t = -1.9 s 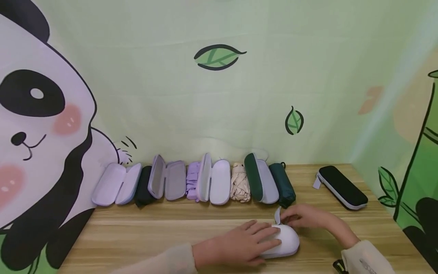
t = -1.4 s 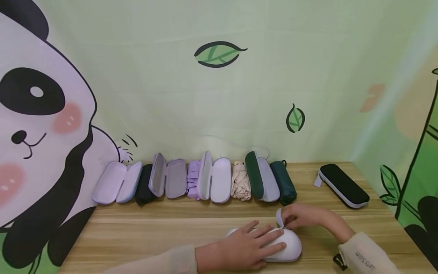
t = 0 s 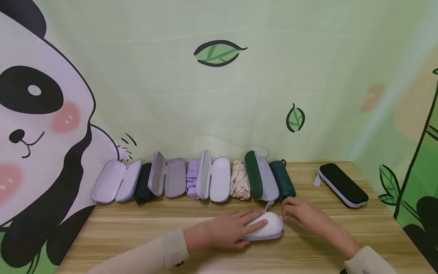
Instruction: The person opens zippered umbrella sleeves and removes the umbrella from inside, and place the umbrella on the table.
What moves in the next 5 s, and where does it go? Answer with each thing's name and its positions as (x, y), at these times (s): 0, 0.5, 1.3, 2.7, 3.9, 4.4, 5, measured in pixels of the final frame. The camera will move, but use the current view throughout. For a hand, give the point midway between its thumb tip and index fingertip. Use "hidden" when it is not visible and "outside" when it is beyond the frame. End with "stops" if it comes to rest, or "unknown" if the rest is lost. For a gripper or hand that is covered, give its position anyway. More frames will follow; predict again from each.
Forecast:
white zippered umbrella case: (251, 228) (251, 222) (254, 214) (252, 214) (253, 230) (248, 225) (249, 224)
left hand: (253, 225) (252, 220) (251, 214) (250, 212) (258, 237) (257, 230) (258, 228)
right hand: (276, 212) (275, 212) (265, 217) (258, 215) (267, 221) (267, 224) (271, 231)

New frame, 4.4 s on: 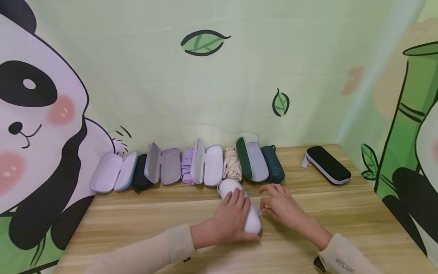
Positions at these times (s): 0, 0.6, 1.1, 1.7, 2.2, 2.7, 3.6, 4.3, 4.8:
white zippered umbrella case: (240, 206) (241, 205) (246, 210) (246, 212) (246, 203) (247, 199) (250, 200) (250, 204) (244, 219)
left hand: (248, 210) (249, 209) (251, 211) (244, 206) (244, 198) (245, 194) (241, 197) (240, 200) (243, 215)
right hand: (257, 205) (261, 211) (271, 218) (274, 205) (274, 205) (264, 205) (245, 207) (256, 196) (263, 188)

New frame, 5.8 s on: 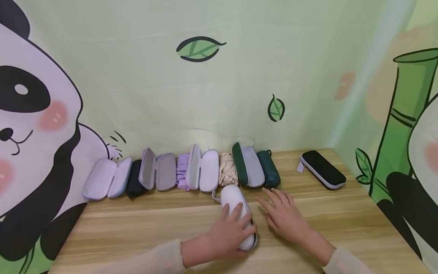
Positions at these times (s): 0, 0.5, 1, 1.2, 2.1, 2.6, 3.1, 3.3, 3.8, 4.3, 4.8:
white zippered umbrella case: (239, 217) (229, 219) (226, 220) (227, 220) (236, 215) stops
light blue folded umbrella: hidden (236, 219) (236, 219) (236, 219) (248, 214) (251, 214) (251, 213) (252, 214) (251, 214) (251, 213) (274, 206)
left hand: (246, 232) (220, 231) (220, 228) (221, 226) (231, 222) (231, 222) unknown
right hand: (256, 200) (257, 199) (258, 197) (257, 197) (240, 197) (242, 196) (243, 195) (242, 195) (242, 196) (243, 196) (265, 191)

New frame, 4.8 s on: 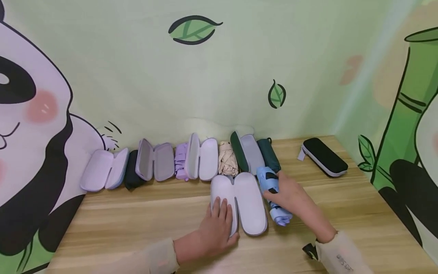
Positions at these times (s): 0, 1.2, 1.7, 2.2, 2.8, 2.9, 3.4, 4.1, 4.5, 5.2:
white zippered umbrella case: (237, 204) (238, 205) (238, 206) (238, 208) (246, 208) (250, 210) (272, 213) (290, 200) (293, 197) (301, 187)
light blue folded umbrella: (274, 196) (273, 204) (273, 205) (273, 205) (281, 208) (285, 211) (307, 217) (323, 204) (327, 201) (329, 189)
left hand: (231, 213) (231, 212) (233, 214) (268, 213) (283, 214) (288, 217) (309, 227) (323, 209) (328, 206) (328, 195)
right hand: (265, 181) (264, 188) (266, 184) (280, 178) (290, 177) (293, 178) (310, 178) (325, 179) (329, 177) (331, 176)

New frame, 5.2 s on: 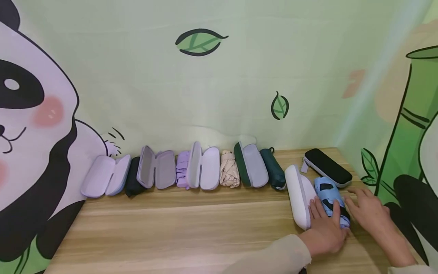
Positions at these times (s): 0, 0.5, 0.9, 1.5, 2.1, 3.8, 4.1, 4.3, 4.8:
white zippered umbrella case: (303, 198) (294, 186) (288, 172) (282, 161) (281, 160) (283, 164) stops
light blue folded umbrella: (332, 202) (320, 186) (312, 174) (305, 164) stops
black zippered umbrella case: (328, 167) (328, 167) (328, 167) (328, 167) (328, 167) (323, 194) (324, 195) (323, 195) (318, 198)
left hand: (331, 207) (319, 191) (311, 179) (303, 168) (301, 166) (306, 210) (316, 204) (325, 198) (314, 200)
right hand: (334, 188) (335, 190) (330, 193) (329, 194) (336, 199) (340, 201) unknown

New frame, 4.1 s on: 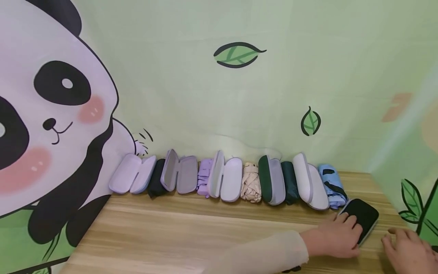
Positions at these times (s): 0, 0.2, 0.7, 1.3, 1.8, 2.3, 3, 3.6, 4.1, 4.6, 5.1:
black zippered umbrella case: (355, 223) (354, 223) (348, 226) (309, 235) (277, 236) (266, 243) stops
left hand: (345, 232) (356, 226) (343, 227) (298, 237) (269, 236) (255, 240) stops

